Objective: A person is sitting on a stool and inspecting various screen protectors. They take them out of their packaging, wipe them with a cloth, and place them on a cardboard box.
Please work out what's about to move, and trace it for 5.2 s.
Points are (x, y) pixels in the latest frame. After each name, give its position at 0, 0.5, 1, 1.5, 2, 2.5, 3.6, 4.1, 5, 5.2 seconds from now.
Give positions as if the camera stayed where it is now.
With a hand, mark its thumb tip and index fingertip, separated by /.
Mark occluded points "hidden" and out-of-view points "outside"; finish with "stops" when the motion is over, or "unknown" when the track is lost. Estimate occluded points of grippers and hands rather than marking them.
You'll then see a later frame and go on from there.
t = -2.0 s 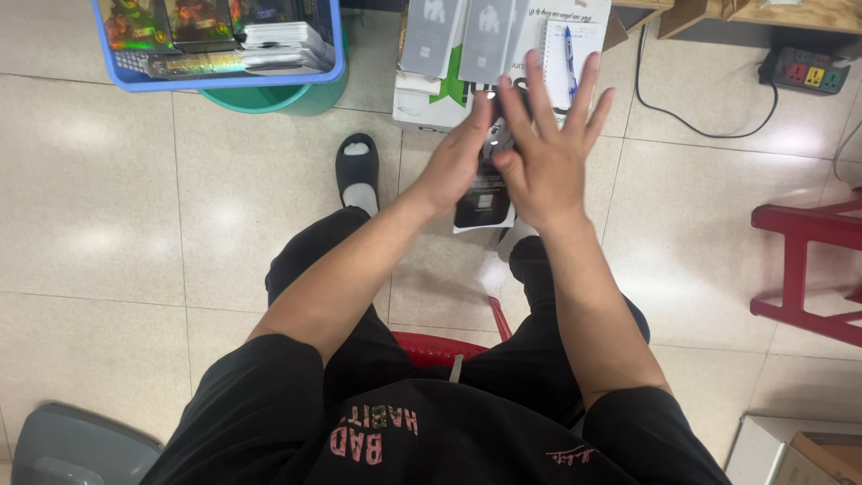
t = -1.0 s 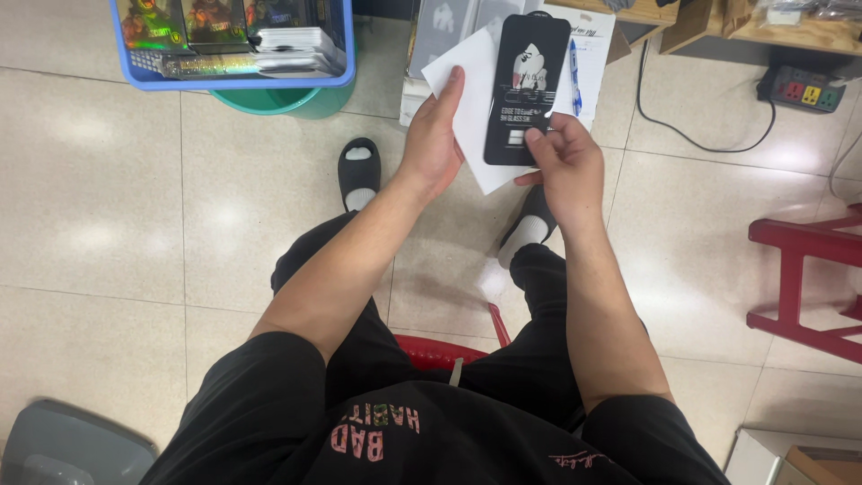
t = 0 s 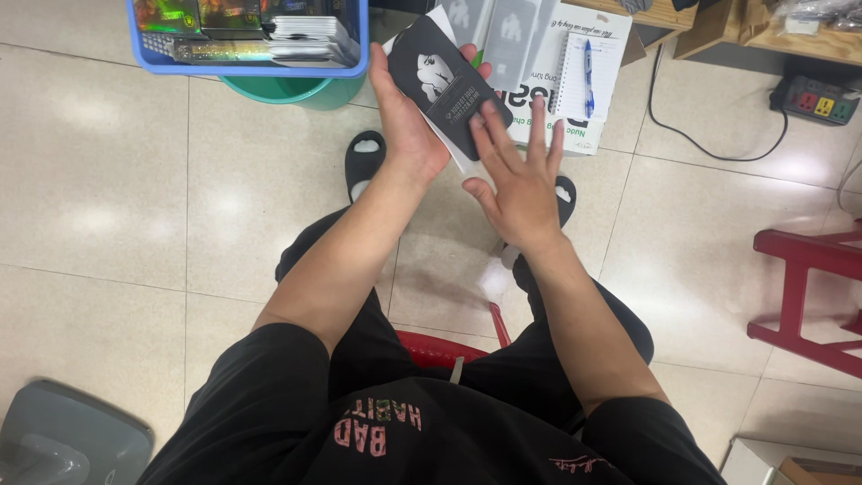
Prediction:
black screen protector with gorilla print: (448, 88) (454, 85) (452, 87) (461, 101) (486, 109) (493, 122) (544, 165) (642, 110) (638, 121) (637, 120)
translucent white sleeve: (444, 124) (446, 125) (448, 131) (472, 38) (463, 131) (497, 69) (515, 120) (521, 125) (529, 152) (530, 151)
left hand: (378, 51)/(453, 50) (377, 46)/(459, 52) (381, 47)/(458, 54) (405, 59)/(476, 65) (438, 63)/(512, 89) (459, 95)/(516, 98) (538, 134)/(534, 132) (537, 140)/(529, 144) (541, 159)/(531, 139) (542, 158)/(535, 140)
right hand: (468, 193)/(477, 126) (455, 218)/(456, 137) (455, 218)/(471, 128) (480, 196)/(492, 115) (479, 199)/(479, 122) (462, 213)/(464, 128) (607, 148)/(598, 130) (729, 113)/(710, 142) (718, 116)/(705, 136) (720, 115)/(705, 129)

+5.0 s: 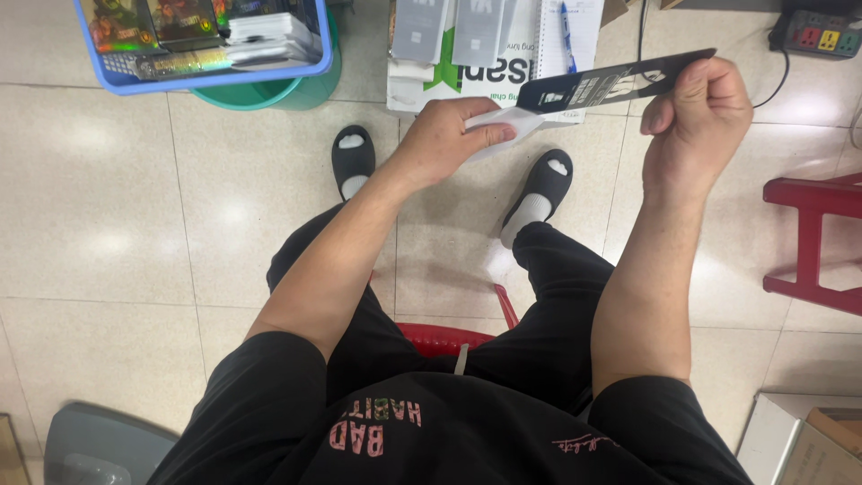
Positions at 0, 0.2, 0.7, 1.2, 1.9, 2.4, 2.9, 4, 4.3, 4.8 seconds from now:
black screen protector with gorilla print: (614, 84) (612, 83) (558, 114) (482, 142) (486, 66) (488, 45) stops
translucent white sleeve: (504, 131) (503, 130) (506, 132) (482, 142) (486, 66) (488, 45) stops
black screen protector with gorilla print: (419, 23) (419, 23) (419, 23) (419, 23) (419, 23) outside (451, 27) (446, 99) (476, 97) (525, 153)
translucent white sleeve: (419, 23) (419, 23) (419, 23) (419, 23) (419, 23) outside (451, 27) (446, 99) (476, 111) (520, 161)
left hand: (515, 136)/(506, 116) (515, 136)/(510, 116) (522, 146)/(516, 147) (515, 117)/(508, 107) (506, 114)/(497, 107) (507, 119)/(504, 113) (512, 123)/(505, 113) (473, 67)/(493, 68) (497, 94)/(509, 90) (525, 179)/(533, 165)
right hand: (697, 68)/(687, 91) (698, 67)/(686, 83) (613, 86)/(614, 87) (506, 114)/(535, 79) (494, 65)/(501, 65) (417, 47)/(436, 59) (483, 65)/(490, 66) (496, 157)/(500, 156) (494, 156)/(499, 160) (551, 111)/(558, 108)

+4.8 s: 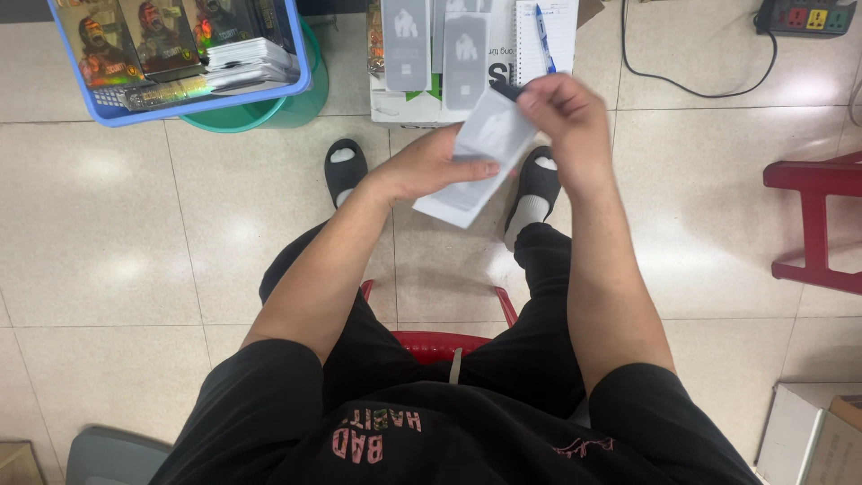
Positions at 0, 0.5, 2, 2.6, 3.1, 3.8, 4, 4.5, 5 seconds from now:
black screen protector with gorilla print: (482, 148) (613, 80) (461, 124) (453, 124) (446, 110) (422, 107) (410, 107) (402, 101) (370, 86)
translucent white sleeve: (477, 156) (473, 156) (441, 200) (419, 85) (407, 81) (383, 73) (364, 64) (344, 65) (299, 49)
left hand: (499, 175)/(509, 161) (471, 171)/(505, 160) (433, 92)/(449, 89) (433, 100)/(479, 84) (417, 99)/(457, 88) (401, 101)/(459, 73) (370, 82)/(445, 59) (357, 76)/(432, 54) (306, 63)/(376, 36)
right hand: (523, 106)/(530, 103) (696, 50)/(695, 58) (465, 148)/(492, 57) (460, 159)/(478, 75) (421, 206)/(431, 106) (425, 193)/(446, 92) (411, 223)/(410, 124) (415, 201)/(433, 100) (425, 203)/(407, 130)

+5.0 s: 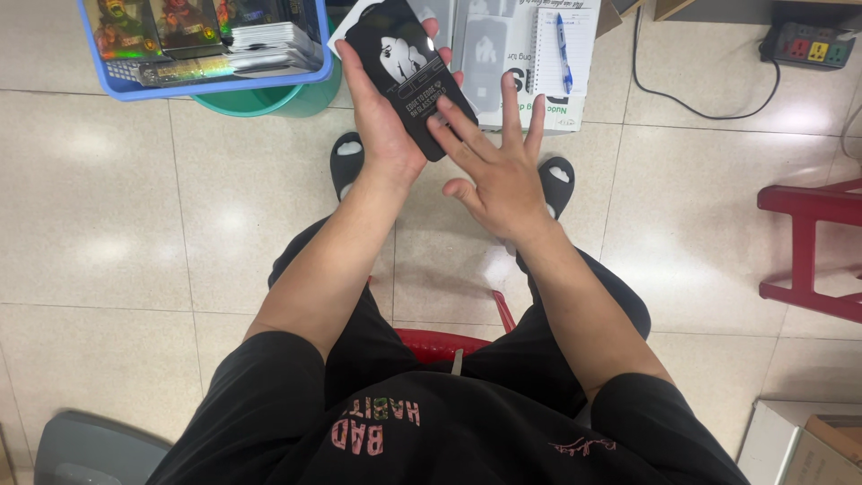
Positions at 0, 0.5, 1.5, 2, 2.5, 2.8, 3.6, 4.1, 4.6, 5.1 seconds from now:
black screen protector with gorilla print: (409, 78) (391, 74) (460, 112) (485, 127) (442, 94) (442, 85) (519, 147) (520, 167) (455, 90) (465, 97)
translucent white sleeve: (343, 35) (330, 30) (451, 26) (478, 45) (414, 25) (393, 32) (492, 121) (478, 208) (408, 56) (422, 51)
left hand: (341, 50)/(412, 29) (318, 63)/(385, 30) (443, 55)/(476, 84) (469, 71)/(528, 113) (392, 49)/(445, 60) (428, 45)/(453, 70) (493, 113)/(506, 123) (519, 114)/(556, 167) (425, 64)/(464, 63) (433, 70)/(485, 74)
right hand: (449, 200)/(434, 126) (418, 227)/(408, 145) (494, 175)/(485, 101) (512, 160)/(520, 71) (446, 218)/(426, 139) (489, 180)/(473, 131) (574, 105)/(572, 117) (539, 104)/(546, 119) (447, 202)/(433, 130) (470, 182)/(479, 92)

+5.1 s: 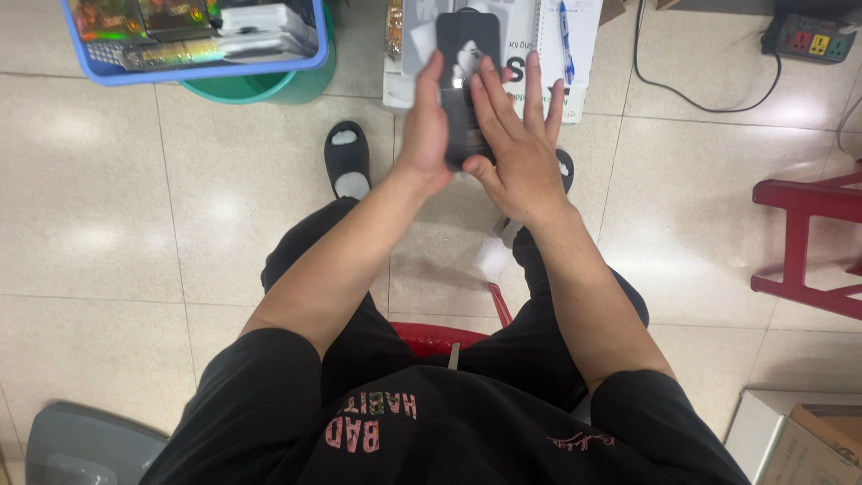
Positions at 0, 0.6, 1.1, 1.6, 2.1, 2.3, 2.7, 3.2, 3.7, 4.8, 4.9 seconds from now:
black screen protector with gorilla print: (466, 89) (513, 132) (564, 122) (607, 46) (601, 45) (606, 73) (610, 70) (595, 83) (563, 107) (488, 71) (493, 54)
translucent white sleeve: (423, 40) (468, 85) (511, 128) (472, 62) (467, 69) (471, 74) (487, 89) (499, 104) (500, 130) (488, 71) (493, 54)
left hand: (434, 61)/(487, 66) (488, 102)/(513, 97) (517, 111)/(532, 141) (469, 75)/(468, 79) (468, 80)/(472, 79) (473, 85)/(474, 87) (491, 99)/(488, 100) (503, 108)/(508, 102) (511, 133)/(485, 155) (476, 79)/(437, 49) (521, 140)/(489, 87)
right hand: (471, 177)/(480, 85) (526, 139)/(557, 46) (580, 95)/(609, 68) (685, 71)/(646, 67) (656, 77)/(657, 70) (695, 75)/(681, 83) (705, 79)/(677, 81) (683, 80)/(652, 90) (640, 77)/(632, 96) (506, 110)/(508, 116) (508, 86)/(512, 92)

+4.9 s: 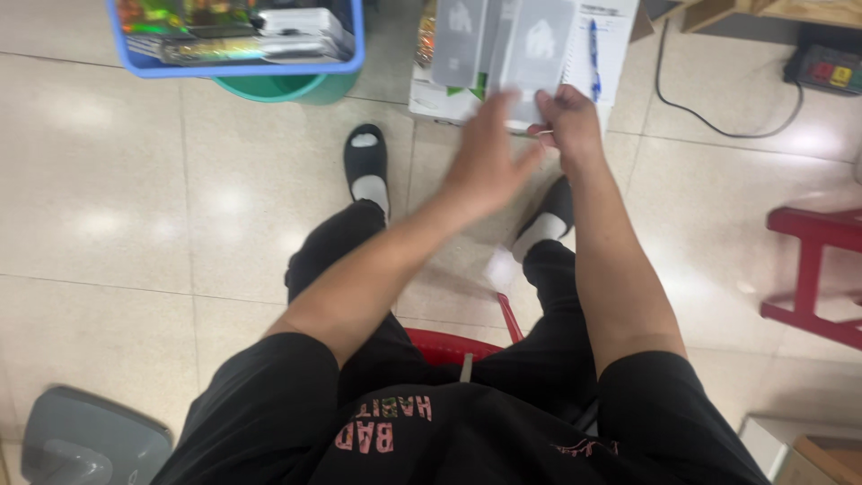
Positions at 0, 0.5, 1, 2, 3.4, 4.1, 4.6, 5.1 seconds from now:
black screen protector with gorilla print: (535, 61) (530, 42) stops
translucent white sleeve: (535, 61) (530, 42) stops
black screen protector with gorilla print: (458, 38) (453, 34) (451, 34) (494, 69) (564, 173) (542, 130) (456, 65) (472, 79)
translucent white sleeve: (458, 38) (453, 34) (451, 34) (498, 89) (521, 203) (511, 208) (502, 92) (525, 116)
left hand: (551, 148)/(522, 93) (480, 235)/(485, 247) (489, 228)/(482, 237) (516, 57)/(533, 52) (555, 109)/(590, 148) (517, 83)/(553, 109) (386, 22)/(463, 24) (413, 44)/(489, 41)
right hand: (537, 93)/(540, 99) (452, 75)/(476, 96) (462, 75)/(475, 84) (536, 141)/(535, 142) (578, 120)/(576, 119) (481, 190)/(520, 92) (459, 221)/(454, 146) (450, 234)/(460, 139)

